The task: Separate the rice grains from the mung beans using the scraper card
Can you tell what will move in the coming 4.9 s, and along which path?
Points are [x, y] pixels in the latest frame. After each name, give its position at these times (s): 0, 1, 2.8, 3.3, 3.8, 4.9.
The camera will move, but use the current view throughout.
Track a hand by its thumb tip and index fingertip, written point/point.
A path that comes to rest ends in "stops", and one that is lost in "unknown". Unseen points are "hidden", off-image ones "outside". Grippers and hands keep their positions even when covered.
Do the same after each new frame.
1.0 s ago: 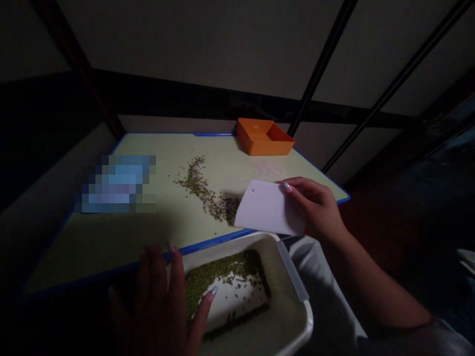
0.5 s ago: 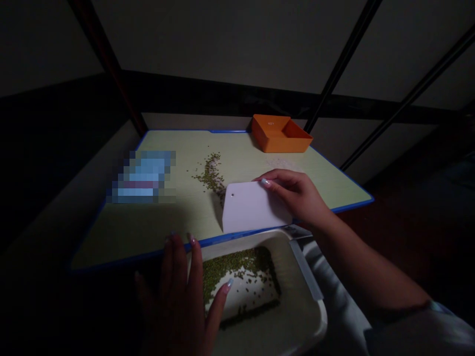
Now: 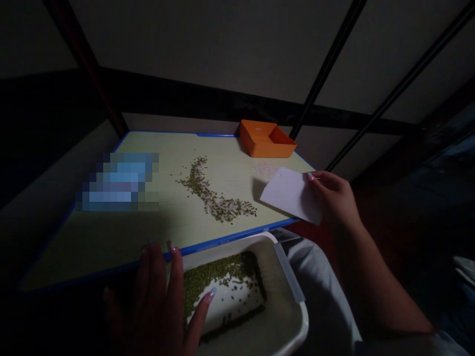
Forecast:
white plastic scraper card: [292, 195] [292, 203] [275, 216] [274, 211] [269, 211] [252, 210]
right hand: [302, 176]/[302, 181] [302, 183]/[301, 188] [287, 195]/[284, 199] [286, 189]/[284, 193] [282, 189]/[278, 193] [259, 186]/[256, 189]

